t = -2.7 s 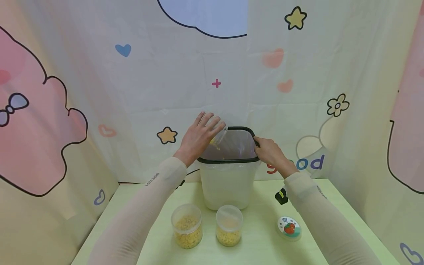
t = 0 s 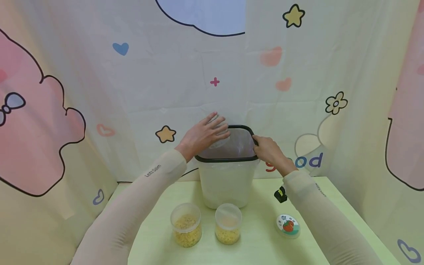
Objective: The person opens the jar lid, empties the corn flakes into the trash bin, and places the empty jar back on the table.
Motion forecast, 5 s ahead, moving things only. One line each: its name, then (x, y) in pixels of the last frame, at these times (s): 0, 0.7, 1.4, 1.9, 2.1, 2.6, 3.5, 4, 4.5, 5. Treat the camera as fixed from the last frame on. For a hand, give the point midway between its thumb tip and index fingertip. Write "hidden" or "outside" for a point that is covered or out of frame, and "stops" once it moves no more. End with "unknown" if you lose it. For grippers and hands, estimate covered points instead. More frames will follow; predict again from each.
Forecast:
left hand: (217, 134) (218, 136) (215, 131) (216, 133) (216, 134) (217, 137) (216, 133) (214, 131) (212, 127) (210, 128)

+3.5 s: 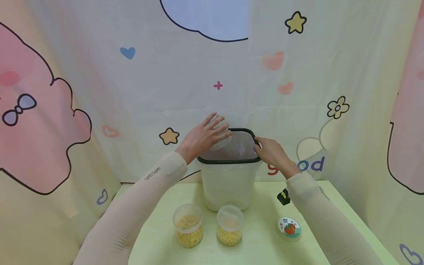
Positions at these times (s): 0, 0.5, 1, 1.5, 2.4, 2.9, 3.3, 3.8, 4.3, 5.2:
clear plastic jar: (219, 137) (218, 133) (217, 131) (218, 131) (220, 137) (221, 146) (225, 158) (232, 179) (236, 189) (256, 204)
left hand: (219, 135) (217, 133) (215, 129) (214, 130) (216, 137) (218, 146) (222, 159) (232, 177) (236, 186) (255, 199)
right hand: (253, 141) (252, 140) (249, 138) (248, 140) (253, 153) (256, 164) (260, 174) (265, 187) (269, 195) (282, 206)

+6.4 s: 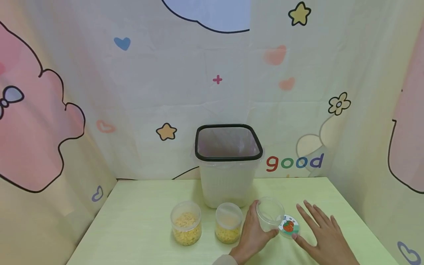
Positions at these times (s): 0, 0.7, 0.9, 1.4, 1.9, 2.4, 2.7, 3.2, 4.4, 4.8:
left hand: (265, 209) (265, 212) (264, 212) (263, 212) (265, 205) (271, 200) (274, 200) (271, 200) (244, 200) unknown
right hand: (290, 214) (289, 216) (288, 216) (287, 217) (289, 215) (290, 214) (289, 214) (283, 212) (263, 201) (255, 201)

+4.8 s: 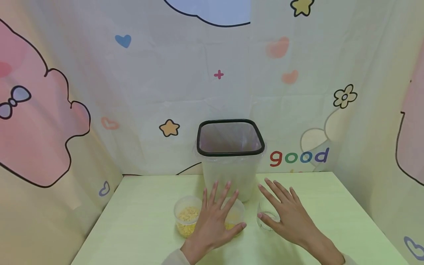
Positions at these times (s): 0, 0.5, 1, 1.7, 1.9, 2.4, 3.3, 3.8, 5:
small plastic jar of corn flakes: (234, 222) (234, 222) (234, 222) (231, 220) (231, 219) (231, 218) (230, 215) (230, 211) (222, 198)
translucent white jar lid: (236, 210) (236, 210) (236, 210) (236, 210) (236, 210) (231, 209) (232, 207) (232, 204) (234, 194)

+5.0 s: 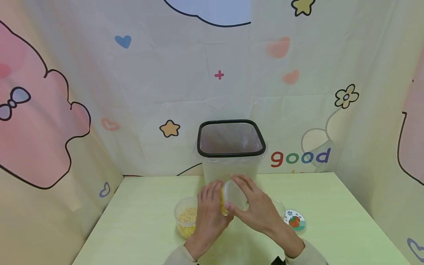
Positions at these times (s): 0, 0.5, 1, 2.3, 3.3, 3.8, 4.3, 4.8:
right hand: (228, 186) (227, 188) (227, 191) (229, 204) (228, 186) (227, 192) (229, 201) (228, 194)

